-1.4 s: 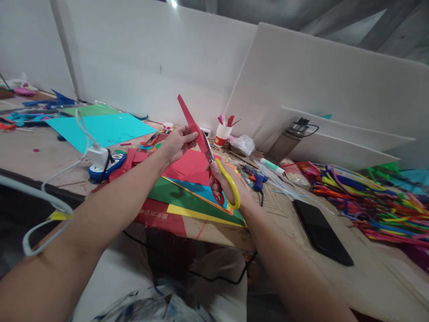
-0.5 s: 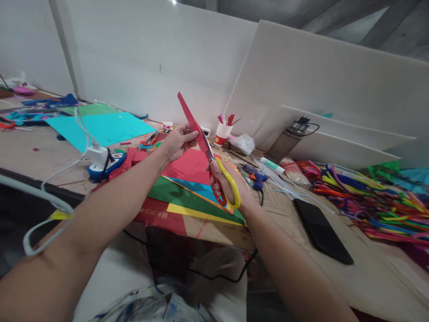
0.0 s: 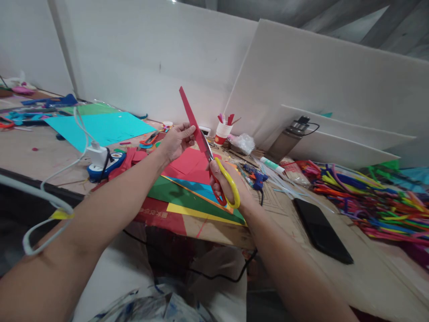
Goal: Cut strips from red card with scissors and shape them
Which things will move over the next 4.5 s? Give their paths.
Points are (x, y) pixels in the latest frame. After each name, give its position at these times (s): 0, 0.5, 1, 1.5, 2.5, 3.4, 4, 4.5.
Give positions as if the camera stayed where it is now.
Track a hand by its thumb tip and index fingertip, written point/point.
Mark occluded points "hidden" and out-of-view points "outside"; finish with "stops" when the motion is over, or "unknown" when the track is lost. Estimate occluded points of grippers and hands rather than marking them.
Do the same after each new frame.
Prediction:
long red card strip: (196, 126) (194, 128) (194, 129) (193, 131) (195, 134) stops

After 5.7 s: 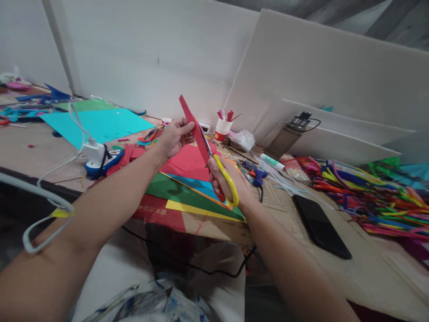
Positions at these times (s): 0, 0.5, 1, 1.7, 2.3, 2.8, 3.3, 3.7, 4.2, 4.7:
long red card strip: (198, 133) (198, 135) (197, 136) (199, 140) (199, 140) (197, 142) (199, 145) (199, 145) (199, 145) (201, 148)

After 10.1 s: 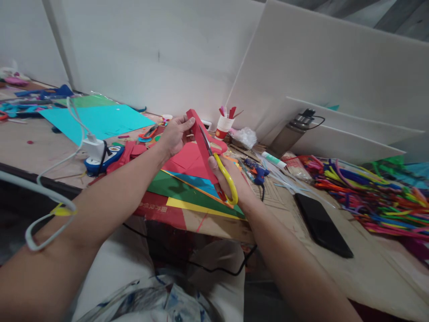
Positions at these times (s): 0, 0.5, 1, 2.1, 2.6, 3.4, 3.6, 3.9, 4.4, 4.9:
long red card strip: (203, 149) (204, 151) (205, 151) (204, 153) (204, 153) (206, 155) stops

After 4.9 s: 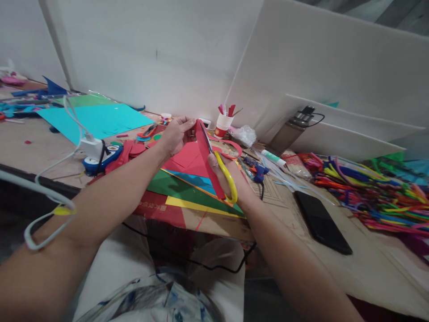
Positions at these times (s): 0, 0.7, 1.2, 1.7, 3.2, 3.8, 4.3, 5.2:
yellow and red handled scissors: (219, 163) (219, 163) (219, 162) (219, 162) (225, 163) (200, 181) stops
long red card strip: (206, 157) (205, 158) (206, 159) (206, 158) (193, 148) (187, 137) (201, 138) (212, 148)
left hand: (198, 118)/(194, 125) (200, 118)/(194, 126) (200, 120)/(194, 128) (201, 122)/(194, 129) (180, 119)/(181, 122) (172, 112)/(169, 114) (181, 111)/(179, 117) (210, 139)/(215, 146)
right hand: (209, 153)/(205, 161) (209, 153)/(204, 160) (209, 153)/(208, 165) (209, 154)/(212, 167) (211, 156)/(217, 165) (205, 182)/(197, 176) (209, 150)/(203, 156) (220, 150)/(212, 143)

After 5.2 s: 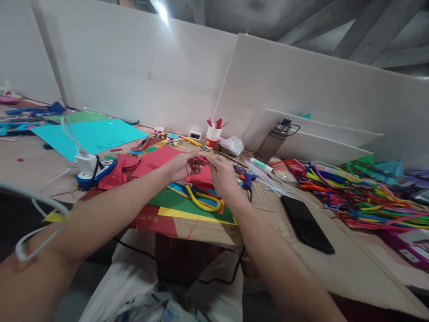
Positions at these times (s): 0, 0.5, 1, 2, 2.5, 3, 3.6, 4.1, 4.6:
long red card strip: (202, 159) (200, 156) (203, 154) (200, 155) (197, 153) (196, 152) (190, 147) (188, 148) (183, 148)
left hand: (200, 151)/(205, 158) (196, 153)/(200, 151) (207, 157)/(207, 149) (207, 155)/(205, 152) (208, 155)/(205, 151) (209, 157)/(204, 150) (210, 154)/(206, 153) stops
right hand: (210, 162)/(202, 155) (206, 160)/(204, 154) (209, 157)/(207, 156) (207, 159)/(207, 158) (208, 158)/(210, 159) stops

